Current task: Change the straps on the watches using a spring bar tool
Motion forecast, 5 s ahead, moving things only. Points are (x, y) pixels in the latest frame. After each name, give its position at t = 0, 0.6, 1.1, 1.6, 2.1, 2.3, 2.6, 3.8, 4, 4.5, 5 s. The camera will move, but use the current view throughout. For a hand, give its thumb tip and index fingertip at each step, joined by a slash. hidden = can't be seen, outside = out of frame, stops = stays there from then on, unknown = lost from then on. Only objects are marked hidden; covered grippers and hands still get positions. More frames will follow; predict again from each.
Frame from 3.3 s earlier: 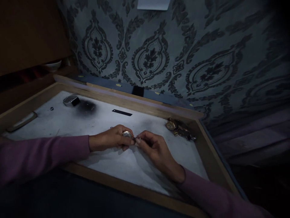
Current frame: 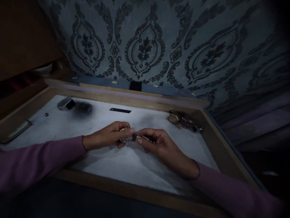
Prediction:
left hand: (137, 134)/(130, 139) (132, 142)/(130, 140) (132, 143)/(130, 142) (133, 145)/(131, 146) stops
right hand: (134, 140)/(131, 139) (137, 136)/(133, 136) stops

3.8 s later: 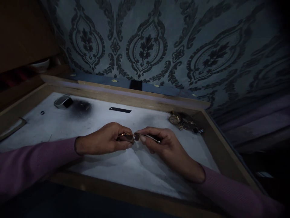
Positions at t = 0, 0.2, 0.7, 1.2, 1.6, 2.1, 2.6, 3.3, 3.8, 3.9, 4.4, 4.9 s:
left hand: (131, 147)/(131, 149) (131, 146)/(131, 149) (131, 146)/(131, 149) (131, 146)/(130, 149) (132, 146)/(131, 149) (131, 146)/(130, 149) (131, 147)/(130, 149) (132, 149)/(126, 150) (131, 145)/(126, 149) (130, 144)/(126, 148) (129, 143)/(126, 148) (129, 141)/(127, 146)

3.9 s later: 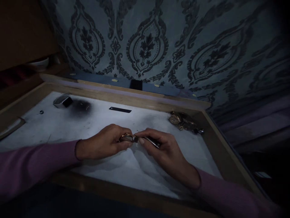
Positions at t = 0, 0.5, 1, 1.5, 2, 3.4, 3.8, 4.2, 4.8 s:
right hand: (138, 138)/(131, 139) (138, 138)/(131, 138) (138, 137)/(131, 136) (137, 138)/(133, 139) (137, 137)/(134, 138) (137, 137)/(134, 138) (137, 137)/(133, 137) (138, 137)/(135, 137) (138, 135)/(137, 136)

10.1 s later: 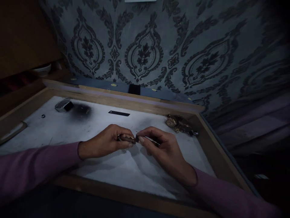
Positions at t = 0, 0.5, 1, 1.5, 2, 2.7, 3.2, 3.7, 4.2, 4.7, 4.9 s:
thin metal spring bar tool: (149, 139) (151, 137) (153, 135) (152, 136) (151, 137) (147, 142) (148, 142) (147, 142) (146, 142) (144, 139) (142, 132)
right hand: (139, 137)/(136, 139) (140, 135)/(138, 136) (142, 134)/(140, 133) (140, 135)/(139, 135) (140, 135)/(138, 136) (141, 141)/(134, 142) (138, 139)/(134, 141) (137, 140)/(137, 142) (135, 141)/(136, 145) (136, 139)/(135, 142) (141, 133)/(139, 139)

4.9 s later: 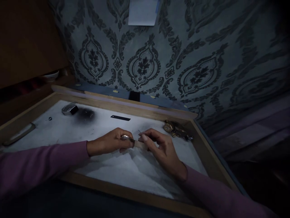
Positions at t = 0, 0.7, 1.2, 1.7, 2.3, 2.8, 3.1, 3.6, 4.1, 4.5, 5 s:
thin metal spring bar tool: (142, 134) (143, 132) (142, 139) (136, 141) stops
right hand: (142, 135)/(139, 141) (145, 133)/(142, 136) (141, 138)/(138, 142) (138, 142)/(136, 147) (137, 141)/(135, 146) (137, 142)/(135, 148) (137, 141)/(134, 146) (136, 141)/(133, 146) stops

